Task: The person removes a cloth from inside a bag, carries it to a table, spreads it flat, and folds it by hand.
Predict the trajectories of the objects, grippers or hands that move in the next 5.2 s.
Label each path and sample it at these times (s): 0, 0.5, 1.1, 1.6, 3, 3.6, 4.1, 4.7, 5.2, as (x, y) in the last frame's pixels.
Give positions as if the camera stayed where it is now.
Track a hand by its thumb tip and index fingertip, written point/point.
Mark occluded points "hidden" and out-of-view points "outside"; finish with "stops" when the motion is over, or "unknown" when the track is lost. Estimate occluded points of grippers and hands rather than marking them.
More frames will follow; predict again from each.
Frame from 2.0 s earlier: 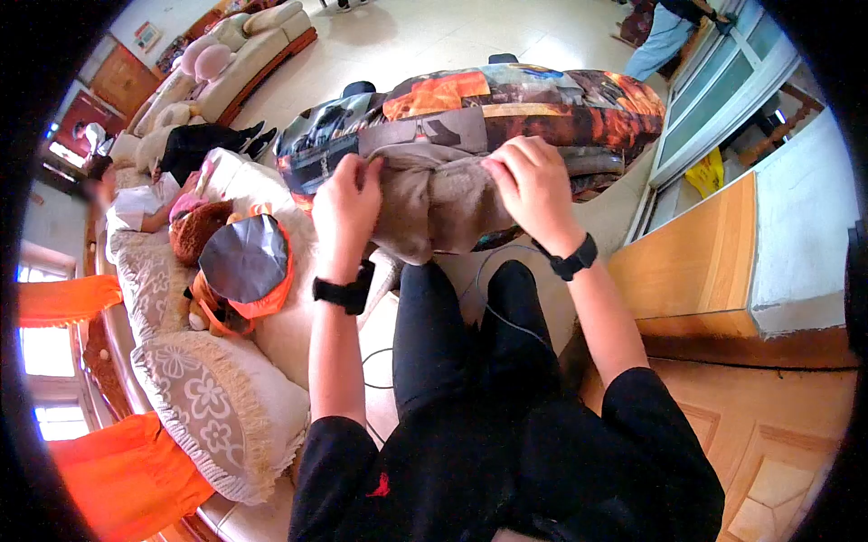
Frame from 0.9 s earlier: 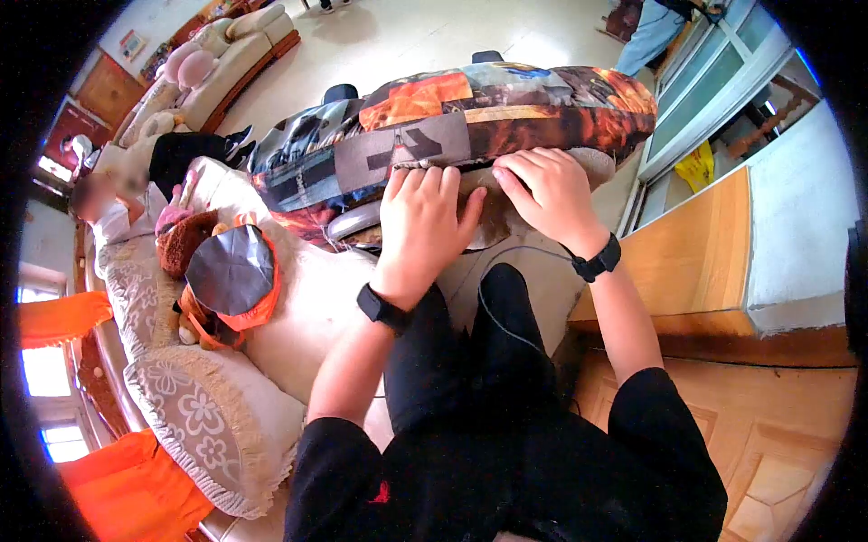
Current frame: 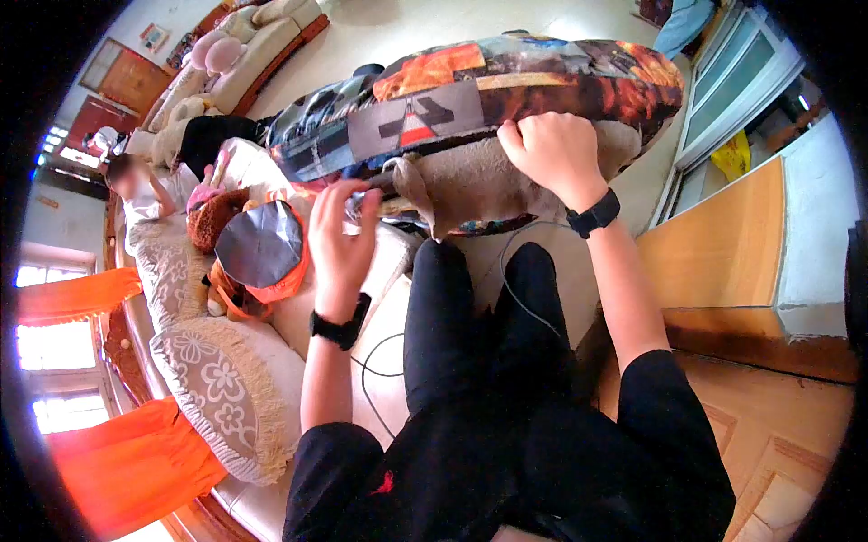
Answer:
gray-brown terry cloth: (477, 182) (473, 176) (479, 175) (473, 179) (487, 167) (479, 174) (476, 171) (469, 168) (479, 174)
left hand: (377, 194)/(364, 190) (369, 158)/(362, 167) (372, 181)/(366, 175) (381, 185)/(378, 179) (432, 163)/(406, 167) (420, 145)/(397, 171) (452, 211)/(422, 169) (460, 173)/(416, 160) (431, 190)/(411, 153)
right hand: (507, 124)/(531, 143) (509, 126)/(526, 143) (546, 143)/(553, 126) (544, 114)/(569, 137) (574, 131)/(573, 121) (538, 114)/(556, 137) (523, 161)/(521, 136) (491, 128)/(518, 145) (513, 134)/(504, 124)

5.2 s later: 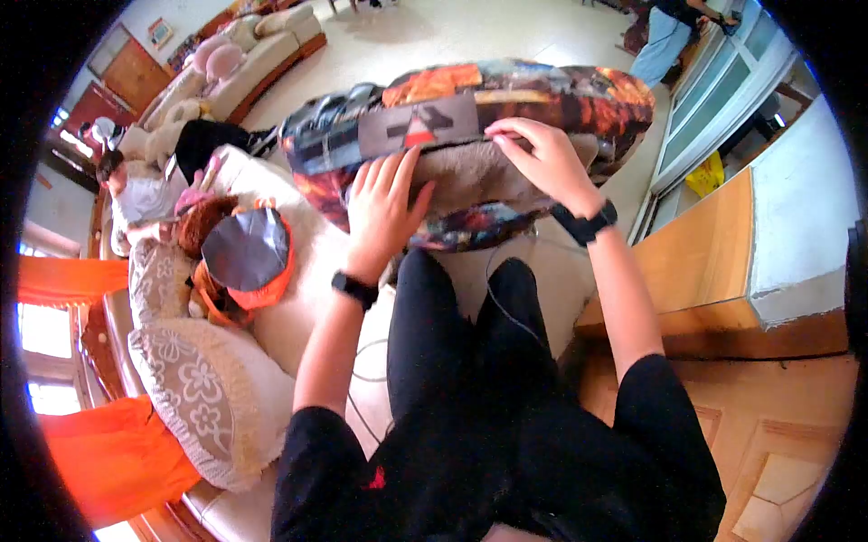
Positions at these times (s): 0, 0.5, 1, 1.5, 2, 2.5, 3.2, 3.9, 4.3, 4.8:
gray-brown terry cloth: (472, 173) (486, 168) (491, 167) (484, 168) (475, 161) (474, 168) (475, 175) (483, 219) (479, 206) (481, 188)
left hand: (428, 187)/(414, 152) (460, 196)/(436, 157) (479, 172)/(432, 169) (440, 181)/(442, 156) (435, 171)/(424, 147) (432, 165)/(422, 159) (414, 226)/(386, 209) (403, 235)/(398, 229) (418, 265)/(418, 268) (415, 225)/(430, 225)
right hand: (503, 140)/(496, 132) (533, 168)/(538, 138) (528, 132)/(538, 143) (535, 134)/(534, 140) (527, 153)/(520, 138) (518, 142)/(525, 149) (552, 200)/(586, 177) (571, 217)/(570, 211) (563, 239)/(564, 249) (560, 205)/(552, 196)

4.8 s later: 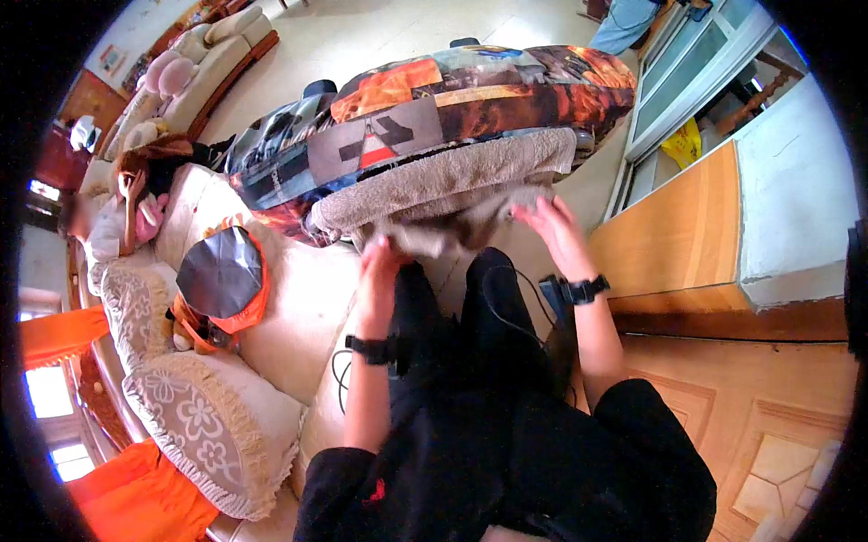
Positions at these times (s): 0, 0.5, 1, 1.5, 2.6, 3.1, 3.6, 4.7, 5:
gray-brown terry cloth: (450, 195) (448, 176) (442, 182) (443, 189) (445, 174) (442, 176) (441, 165) (447, 165) (437, 167)
left hand: (385, 244)/(400, 240) (398, 215)/(405, 207) (428, 250)/(413, 261) (438, 252)/(439, 232) (404, 214)/(400, 217) (405, 217)/(396, 223) (393, 212)/(391, 208) (359, 206)/(338, 184) (405, 187)/(387, 168)
right hand: (538, 204)/(528, 194) (504, 186)/(506, 171) (494, 197)/(487, 189) (490, 213)/(481, 195) (494, 212)/(502, 205) (492, 198)/(507, 200) (500, 176)/(508, 174) (543, 157)/(562, 131) (471, 168)/(472, 142)

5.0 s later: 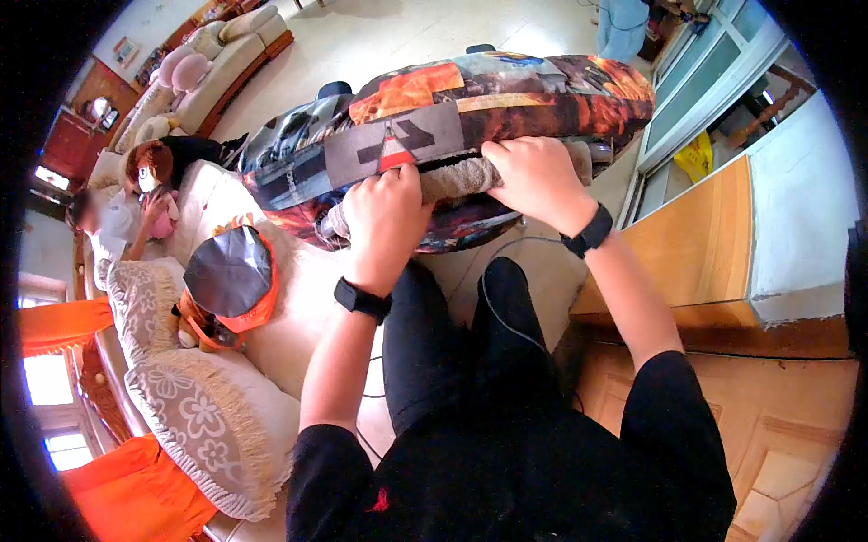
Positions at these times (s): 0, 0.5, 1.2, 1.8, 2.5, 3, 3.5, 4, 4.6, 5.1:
gray-brown terry cloth: (458, 179) (456, 179) (452, 189) (457, 197) (467, 192) (452, 192) (448, 197) (447, 197) (495, 188) (497, 182)
left hand: (425, 198)/(407, 178) (429, 198)/(412, 186) (424, 226)/(430, 185) (448, 260)/(453, 219) (435, 202)/(400, 176) (449, 172)/(437, 168) (414, 199)/(392, 182) (352, 219)/(341, 200) (435, 179)/(399, 195) (414, 203)/(400, 176)
right hand: (492, 181)/(493, 155) (482, 180)/(495, 171) (482, 198)/(464, 163) (492, 249)/(478, 209) (517, 166)/(519, 150) (452, 161)/(466, 164) (481, 178)/(501, 156) (554, 166)/(564, 141) (585, 134)/(583, 144) (593, 155)/(584, 142)

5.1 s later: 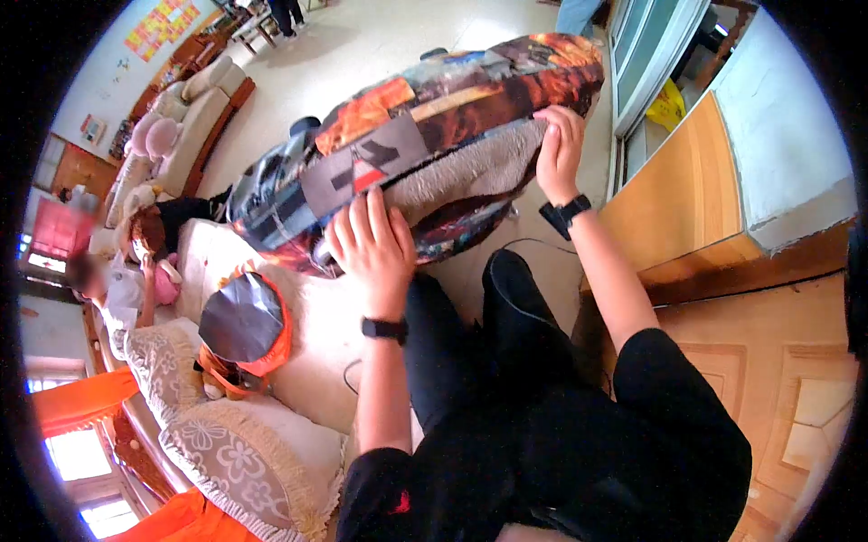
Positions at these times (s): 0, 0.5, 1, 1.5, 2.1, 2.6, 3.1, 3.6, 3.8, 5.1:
gray-brown terry cloth: (464, 173) (450, 187) (436, 189) (448, 198) (453, 223) (436, 189) (440, 211) (428, 194) (425, 193) (434, 194)
left hand: (391, 211)/(372, 189) (408, 272)/(394, 238) (384, 230)/(359, 225) (392, 249)/(383, 237) (364, 284)/(358, 276) (427, 197)/(417, 174) (413, 170)/(403, 194) (413, 186)/(401, 192) (416, 208)/(398, 181) (420, 205)/(393, 184)
right hand: (551, 124)/(540, 115) (537, 221)/(528, 194) (521, 144)/(536, 139) (513, 188)/(514, 173) (548, 196)/(550, 193) (429, 181)/(448, 170) (421, 160)/(450, 165) (428, 162)/(441, 166) (434, 173)/(436, 162) (443, 142)/(462, 158)

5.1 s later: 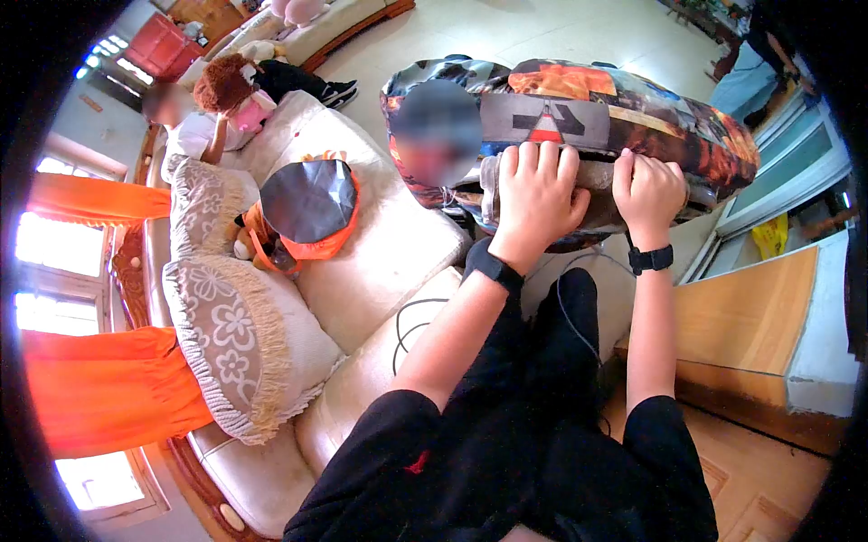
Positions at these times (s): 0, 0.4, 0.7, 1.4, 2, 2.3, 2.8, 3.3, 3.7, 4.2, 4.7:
gray-brown terry cloth: (594, 187) (590, 188) (588, 191) (545, 177) (533, 168) (535, 167) (554, 168) (654, 201) (654, 202) (661, 198) (620, 195)
left hand: (578, 188)/(568, 156) (561, 191)/(558, 152) (539, 189)/(523, 159) (531, 181)/(520, 157) (522, 181)/(515, 152) (529, 187)/(516, 151) (554, 199)/(530, 145) (697, 225)/(698, 169) (681, 219)/(707, 182) (638, 221)/(675, 186) (566, 198)/(607, 165)
right hand: (626, 149)/(628, 173) (628, 157)/(632, 169) (658, 161)/(659, 175) (579, 152)/(584, 159) (527, 176)/(548, 151) (530, 183)/(552, 153) (561, 188)/(568, 153) (717, 185)/(704, 177) (720, 197)/(706, 182) (715, 191)/(706, 178) (646, 182)/(645, 172)

